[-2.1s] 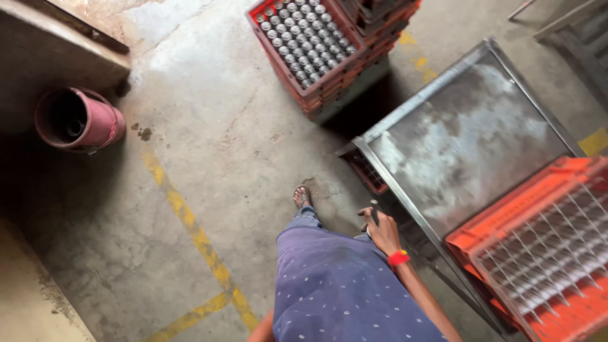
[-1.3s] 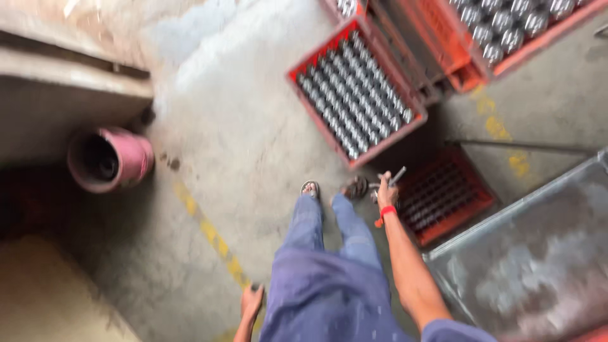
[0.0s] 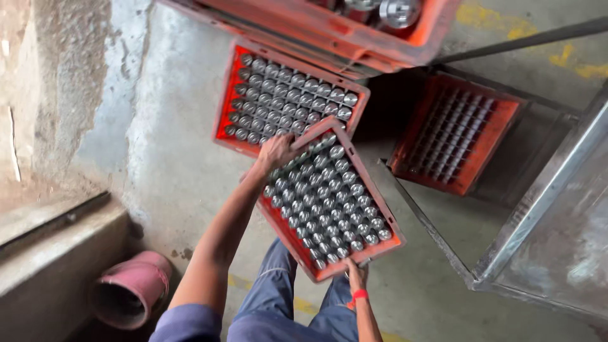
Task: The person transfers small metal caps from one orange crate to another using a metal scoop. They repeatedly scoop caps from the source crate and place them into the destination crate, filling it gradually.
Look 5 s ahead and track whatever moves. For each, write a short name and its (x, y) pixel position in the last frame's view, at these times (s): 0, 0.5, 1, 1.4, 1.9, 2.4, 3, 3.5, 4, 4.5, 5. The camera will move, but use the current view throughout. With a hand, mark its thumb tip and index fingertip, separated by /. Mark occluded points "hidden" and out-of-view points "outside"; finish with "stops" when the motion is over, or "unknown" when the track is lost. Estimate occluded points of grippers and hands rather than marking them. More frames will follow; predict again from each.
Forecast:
orange crate full of metal caps: (328, 201) (313, 262) (394, 284) (513, 255) (607, 215) outside outside outside outside stops
metal pin tool with rod handle: (355, 267) (387, 315) (493, 303) (538, 327) (498, 313) (505, 293) outside outside outside outside outside
left hand: (305, 152)/(294, 138) (248, 214)/(247, 207) (283, 242)/(280, 234) (461, 163)/(424, 150) outside outside (523, 287)/(519, 281) (581, 249)/(566, 241) outside/(589, 246) outside/(593, 242) (564, 252)/(582, 244)
right hand: (344, 247)/(352, 244) (366, 305)/(371, 305) (468, 308)/(474, 309) (518, 314)/(518, 308) (492, 289)/(487, 284) (507, 271)/(484, 270) outside outside outside outside outside

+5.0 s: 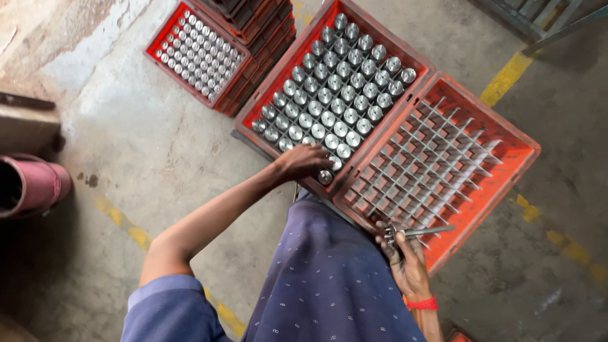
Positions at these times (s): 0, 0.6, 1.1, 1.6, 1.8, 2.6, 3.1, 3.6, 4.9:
metal pin tool with rod handle: (404, 233) (374, 233) (380, 206) (402, 229) (401, 229) (412, 227) (397, 222) (405, 218) (401, 224)
cylindrical metal cap: (325, 177) (325, 177) (334, 191) (374, 230) (379, 235) (356, 200) stops
cylindrical metal cap: (334, 163) (334, 163) (334, 163) (334, 163) (334, 163) (334, 163) (332, 152) (376, 218) (368, 210)
left hand: (321, 169)/(331, 164) (321, 196)/(333, 178) (339, 205)/(340, 191) (371, 243)/(371, 230) (378, 250)/(375, 232) (316, 177)/(323, 161) (332, 163)/(333, 149) (374, 229)/(376, 215) (338, 159)/(341, 144)
right hand: (402, 233)/(392, 224) (359, 232)/(369, 217) (365, 214)/(375, 198) (385, 240)/(395, 217) (391, 242)/(395, 222) (403, 228)/(406, 221) (387, 223)/(392, 213) (389, 226)/(398, 213) (393, 229)/(396, 223)

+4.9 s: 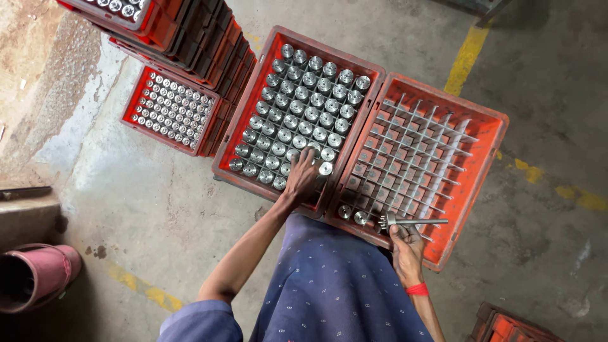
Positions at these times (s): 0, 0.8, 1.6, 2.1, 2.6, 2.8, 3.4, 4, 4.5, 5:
metal pin tool with rod handle: (401, 221) (402, 219) (419, 225) (409, 222) (401, 218) (409, 216) (436, 230) (424, 247) (416, 247) (440, 235)
cylindrical metal cap: (326, 168) (375, 226) stops
cylindrical metal cap: (329, 154) (329, 154) (329, 154) (329, 154) (352, 189) (372, 223) (388, 230) stops
cylindrical metal cap: (334, 140) (334, 140) (334, 140) (334, 140) (334, 140) (334, 140) (334, 140) (334, 140) (333, 152) (402, 237)
left hand: (323, 174)/(322, 159) (379, 236)/(375, 219) (356, 217)/(365, 211) (333, 159)/(327, 144) (367, 196)/(361, 190) (377, 231)/(373, 219) (376, 243)/(384, 222) (327, 164)/(330, 150) (338, 166)/(333, 151) (402, 244)/(399, 230)
right hand: (394, 229)/(396, 221) (389, 231)/(394, 216) (413, 234)/(418, 224) (402, 228)/(403, 220) (393, 231)/(395, 219) (397, 230)/(401, 219) (423, 237)/(426, 231) (417, 251)/(424, 240) (409, 251)/(410, 242) (424, 248)/(430, 231)

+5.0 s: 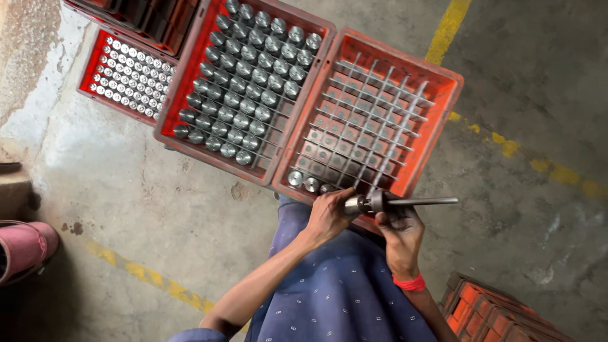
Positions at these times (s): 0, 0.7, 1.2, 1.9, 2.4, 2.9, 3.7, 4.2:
metal pin tool with rod handle: (393, 201) (438, 205) (401, 206) (374, 199) (366, 197) (426, 201) (443, 167) (453, 147)
cylindrical metal cap: (292, 89) (292, 89) (292, 89) (280, 113) (339, 204) (369, 212) (382, 213) (382, 213)
left hand: (356, 212)/(354, 198) (346, 216)/(359, 202) (292, 128)/(292, 114) (298, 128)/(301, 124) (343, 216)/(345, 198) (357, 219)/(377, 207) (168, 102)/(169, 97) (170, 106)/(179, 110)
right hand: (377, 215)/(384, 198) (424, 220)/(430, 203) (391, 213)/(396, 206) (361, 206)/(365, 194) (351, 211)/(356, 190) (410, 210)/(416, 201) (442, 156)/(449, 148) (435, 141)/(441, 141)

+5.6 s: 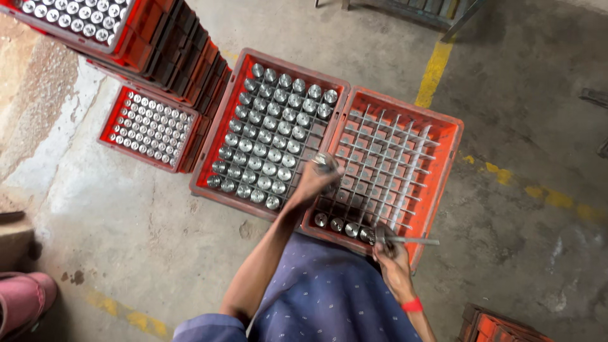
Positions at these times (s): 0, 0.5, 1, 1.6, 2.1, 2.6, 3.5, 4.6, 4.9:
metal pin tool with rod handle: (394, 238) (383, 229) (387, 235) (400, 222) (390, 236) (394, 252) (379, 227) (378, 225) (372, 222)
cylindrical metal cap: (324, 163) (355, 237) (359, 239) (327, 206) stops
cylindrical metal cap: (324, 111) (324, 111) (324, 111) (324, 111) (324, 111) (319, 115) (356, 239) (341, 209) (341, 209)
cylindrical metal cap: (278, 187) (278, 187) (278, 187) (278, 187) (278, 187) (278, 187) (278, 187) (272, 189) (298, 184)
left hand: (341, 175)/(334, 171) (359, 245)/(355, 230) (358, 246)/(363, 228) (327, 225)/(329, 201) (316, 137)/(316, 122) (327, 127)/(319, 108) (361, 253)/(355, 230) (280, 195)/(272, 181) (314, 189)/(312, 185)
right hand: (376, 247)/(381, 227) (367, 246)/(370, 218) (374, 249)/(376, 225) (394, 230)/(395, 218) (401, 244)/(387, 226) (381, 260)/(388, 242) (371, 239)/(370, 222) (369, 232)/(370, 220) (364, 232)/(365, 219)

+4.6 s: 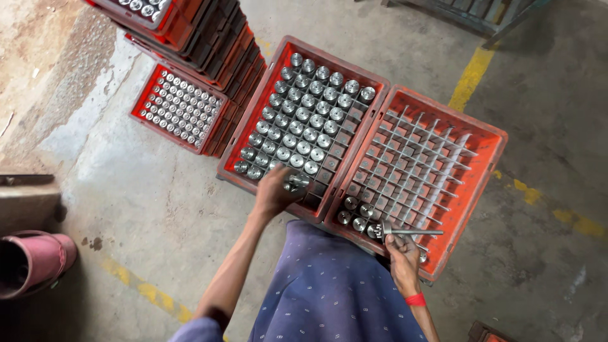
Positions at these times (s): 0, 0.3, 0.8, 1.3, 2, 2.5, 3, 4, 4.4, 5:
metal pin tool with rod handle: (399, 231) (394, 227) (406, 239) (433, 235) (400, 225) (393, 222) (408, 243) (419, 238) (403, 233) (413, 233)
cylindrical metal cap: (297, 181) (325, 179) (386, 244) (379, 218) stops
cylindrical metal cap: (297, 195) (297, 195) (297, 195) (297, 195) (296, 194) (340, 199) (390, 252) (393, 222) stops
cylindrical metal cap: (311, 167) (311, 167) (311, 167) (311, 167) (311, 167) (311, 167) (311, 167) (311, 167) (308, 175) (381, 236)
left hand: (304, 189)/(296, 173) (338, 187)/(336, 181) (384, 255)/(388, 234) (362, 233)/(377, 219) (302, 197)/(292, 187) (347, 206)/(343, 195) (387, 265)/(386, 247) (314, 173)/(306, 156) (324, 177)/(319, 171) (383, 245)/(383, 231)
right hand: (389, 236)/(391, 224) (384, 236)/(387, 222) (393, 251)/(396, 231) (419, 242)/(424, 231) (392, 233)/(394, 226) (382, 234)/(387, 218) (398, 256)/(401, 238) (410, 242)/(414, 233) (392, 240)/(396, 227) (397, 242)/(402, 228)

